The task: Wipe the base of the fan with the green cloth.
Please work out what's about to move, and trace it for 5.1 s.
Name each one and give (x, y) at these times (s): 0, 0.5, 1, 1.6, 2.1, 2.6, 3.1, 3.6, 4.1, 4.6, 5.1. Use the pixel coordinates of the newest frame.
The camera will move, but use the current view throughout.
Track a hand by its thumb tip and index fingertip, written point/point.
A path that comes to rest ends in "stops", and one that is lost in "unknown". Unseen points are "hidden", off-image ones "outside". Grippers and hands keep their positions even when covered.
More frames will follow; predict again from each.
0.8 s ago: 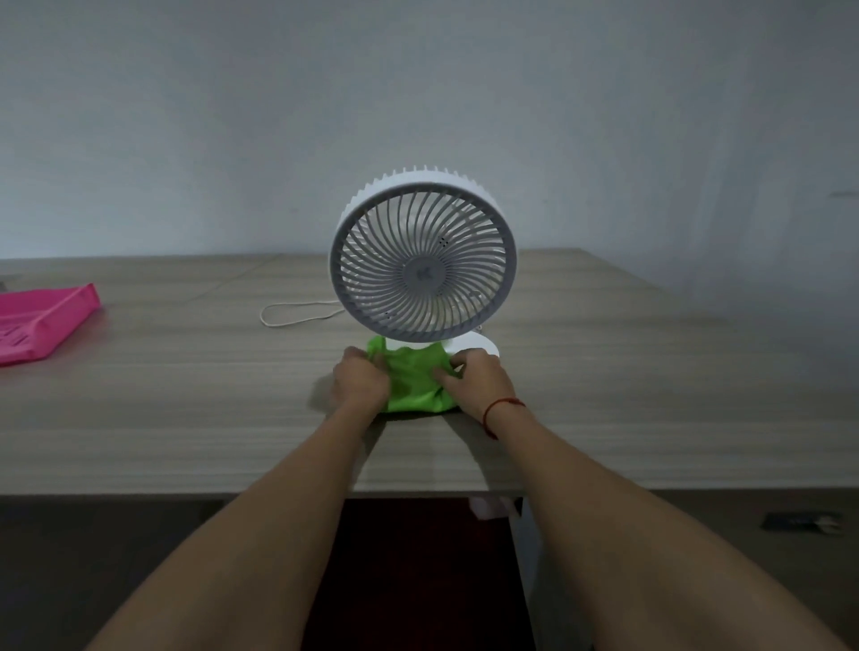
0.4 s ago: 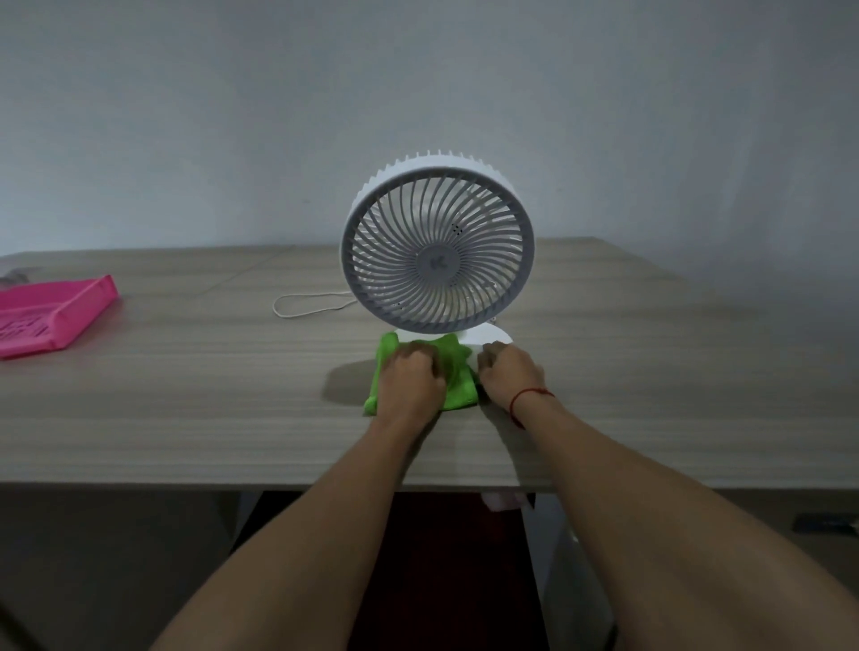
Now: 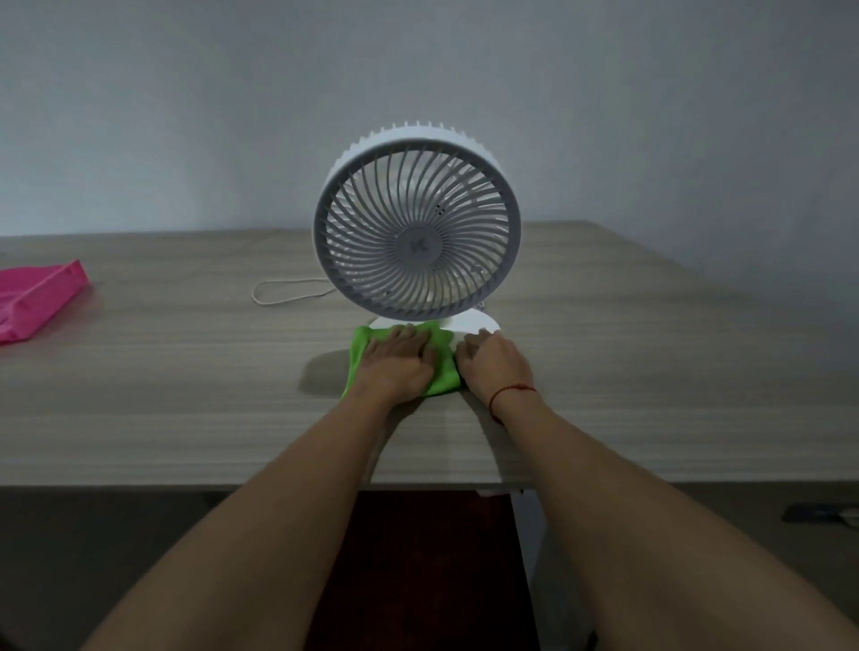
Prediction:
green cloth: (405, 361) (392, 354) (390, 362) (379, 350) (384, 357) (413, 374) (417, 375) (419, 378) (456, 359) (455, 366) (481, 341)
left hand: (431, 344)/(425, 329) (419, 342)/(414, 329) (420, 348)/(400, 327) (405, 338)/(392, 325) (397, 342)/(394, 327) (443, 367)/(442, 339) (399, 355)/(358, 350) (390, 338)/(389, 350) (418, 343)/(422, 334) (383, 333)/(370, 338) (388, 339)/(378, 343)
right hand: (461, 342)/(469, 348) (466, 338)/(471, 344) (462, 341)/(467, 350) (464, 340)/(468, 349) (462, 339)/(469, 348) (467, 341)/(472, 345) (431, 354)/(467, 367) (424, 358)/(441, 355) (487, 329)/(485, 322) (440, 340)/(455, 337) (456, 325)/(462, 330)

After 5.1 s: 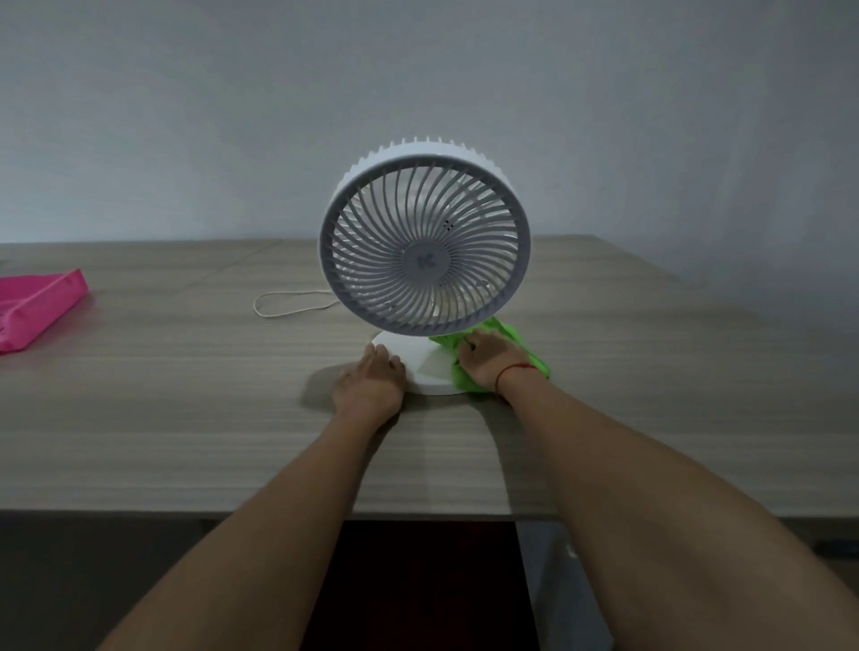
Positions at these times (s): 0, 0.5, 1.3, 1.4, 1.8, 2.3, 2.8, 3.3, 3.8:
green cloth: (489, 357) (470, 371) (460, 371) (458, 371) (489, 360) (448, 380) (446, 387) (409, 394) (233, 409)
left hand: (393, 354)/(382, 358) (391, 354)/(386, 367) (391, 355)/(387, 363) (392, 356)/(387, 361) (395, 356)/(390, 365) (381, 345)/(369, 354) (431, 376)/(405, 370) (375, 376)/(359, 374) (193, 387)/(175, 389)
right hand: (463, 340)/(469, 346) (426, 368)/(438, 351) (419, 367)/(420, 347) (419, 369)/(419, 350) (460, 350)/(464, 341) (471, 362)/(482, 343) (465, 383)/(492, 372) (425, 378)/(436, 380) (265, 391)/(289, 379)

